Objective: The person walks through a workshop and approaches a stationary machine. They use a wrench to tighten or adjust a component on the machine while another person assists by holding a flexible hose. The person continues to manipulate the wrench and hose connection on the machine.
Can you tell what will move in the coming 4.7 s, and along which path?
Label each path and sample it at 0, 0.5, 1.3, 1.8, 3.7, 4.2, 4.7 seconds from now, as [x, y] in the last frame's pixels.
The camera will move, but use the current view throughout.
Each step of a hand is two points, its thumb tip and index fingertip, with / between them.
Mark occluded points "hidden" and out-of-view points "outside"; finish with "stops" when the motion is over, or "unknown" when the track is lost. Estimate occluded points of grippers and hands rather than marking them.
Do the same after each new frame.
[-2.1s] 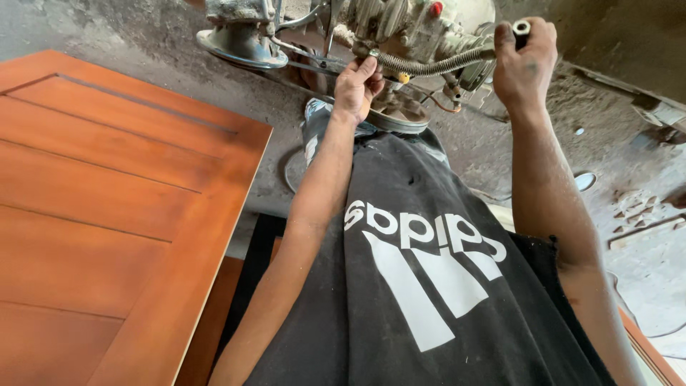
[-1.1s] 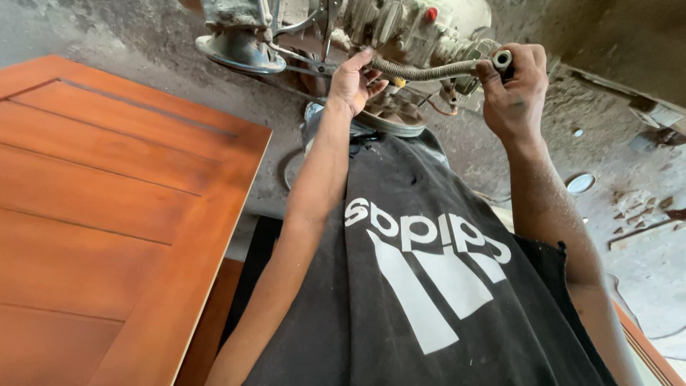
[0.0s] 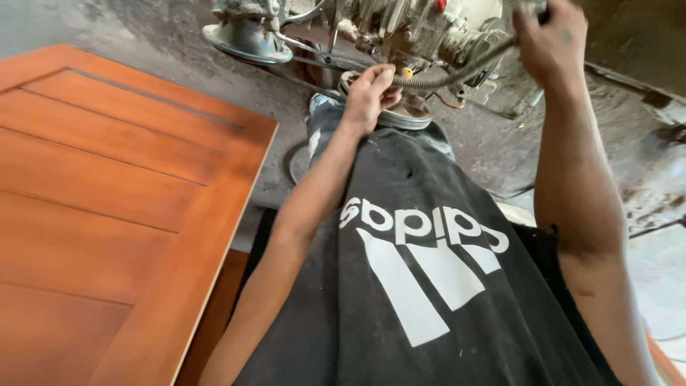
ribbed metal hose with end fittings: [456, 77] [416, 153] [397, 121] [425, 79] [480, 83] [485, 76] hidden
left hand: [388, 76]/[392, 72] [360, 168]/[361, 137] [371, 139]/[362, 122] [439, 101]/[429, 81] unknown
right hand: [525, 13]/[523, 23] [491, 138]/[480, 121] [431, 130]/[432, 114] [437, 87]/[436, 78] [440, 98]/[472, 86] [434, 93]/[481, 75] [430, 155]/[455, 159]

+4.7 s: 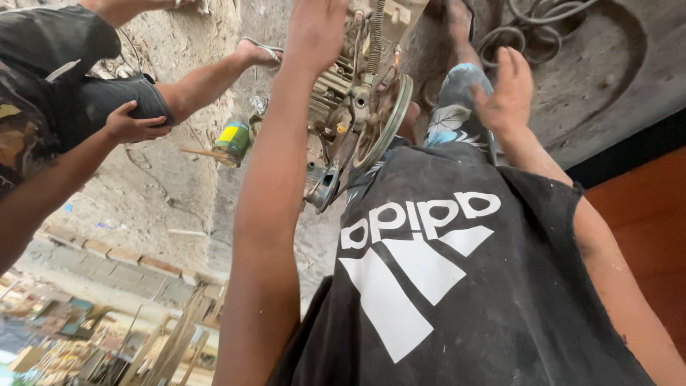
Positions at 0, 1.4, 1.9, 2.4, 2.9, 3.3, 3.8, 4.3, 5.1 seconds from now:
ribbed metal hose with end fittings: hidden [411, 172] [395, 0] [368, 36] [443, 210] [412, 238] [373, 236] [394, 167] [351, 128]
right hand: [475, 88]/[503, 51] [480, 166]/[494, 152] outside outside [502, 109]/[488, 128] [448, 170]/[440, 175] [386, 222]/[392, 222] [410, 114]/[399, 114] [374, 92]/[375, 75]

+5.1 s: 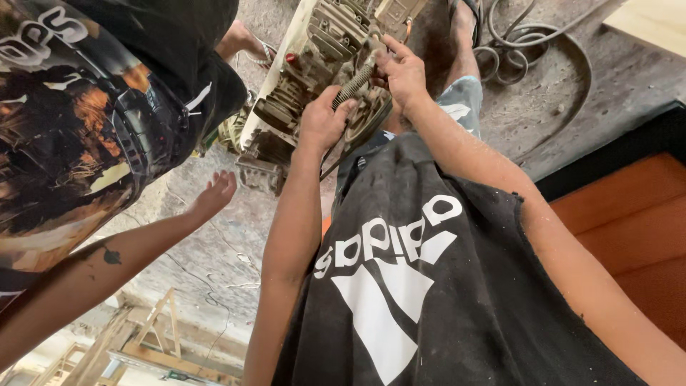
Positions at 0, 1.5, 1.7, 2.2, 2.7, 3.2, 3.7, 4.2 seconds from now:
ribbed metal hose with end fittings: [354, 85] [346, 77] [355, 42] [342, 60] [337, 68] [357, 25] [333, 155] [335, 136]
left hand: [353, 101]/[342, 88] [342, 101]/[330, 75] [362, 49]/[346, 38] [338, 81]/[337, 67] [333, 87]/[325, 68] [334, 69]/[328, 59] [314, 178]/[309, 165] [320, 168]/[310, 153]
right hand: [381, 50]/[382, 36] [369, 68]/[369, 34] [363, 57]/[367, 40] [362, 64]/[364, 42] [369, 49]/[368, 19] [365, 43]/[365, 19] [374, 120]/[367, 102] [374, 103]/[367, 84]

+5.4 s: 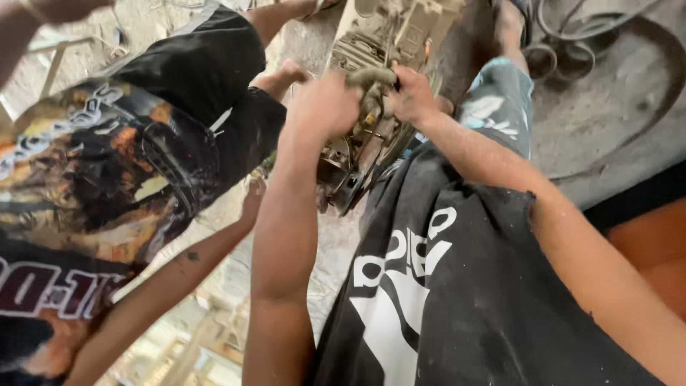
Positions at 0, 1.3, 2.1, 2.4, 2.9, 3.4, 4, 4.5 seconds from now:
ribbed metal hose with end fittings: [363, 77] [368, 75] [469, 112] [515, 83] outside [296, 59] [319, 91] [310, 96]
left hand: [345, 103]/[335, 102] [361, 91]/[342, 85] [356, 88]/[355, 77] [344, 42]/[332, 29] [267, 60]/[282, 39] [290, 53]/[291, 49] [314, 92]/[306, 95] [297, 134]/[296, 128]
right hand: [389, 82]/[386, 68] [401, 75]/[402, 53] [526, 72]/[503, 56] [561, 20]/[534, 15] outside [346, 10]/[362, 16] [337, 19]/[337, 38] [338, 25]/[340, 38]

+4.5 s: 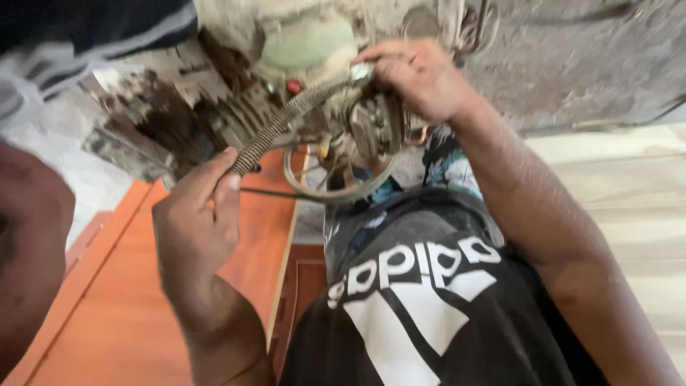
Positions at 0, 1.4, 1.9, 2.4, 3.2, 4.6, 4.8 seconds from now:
ribbed metal hose with end fittings: [284, 116] [342, 54] [410, 47] [423, 45] [476, 65] [302, 118] [286, 121]
left hand: [239, 174]/[231, 150] [306, 36]/[304, 28] [372, 77]/[376, 62] [383, 71]/[385, 63] [381, 66]/[404, 37] [368, 81]/[392, 53] [374, 83]/[408, 53]
right hand: [386, 58]/[364, 58] [384, 110]/[381, 61] [451, 28]/[430, 32] unknown

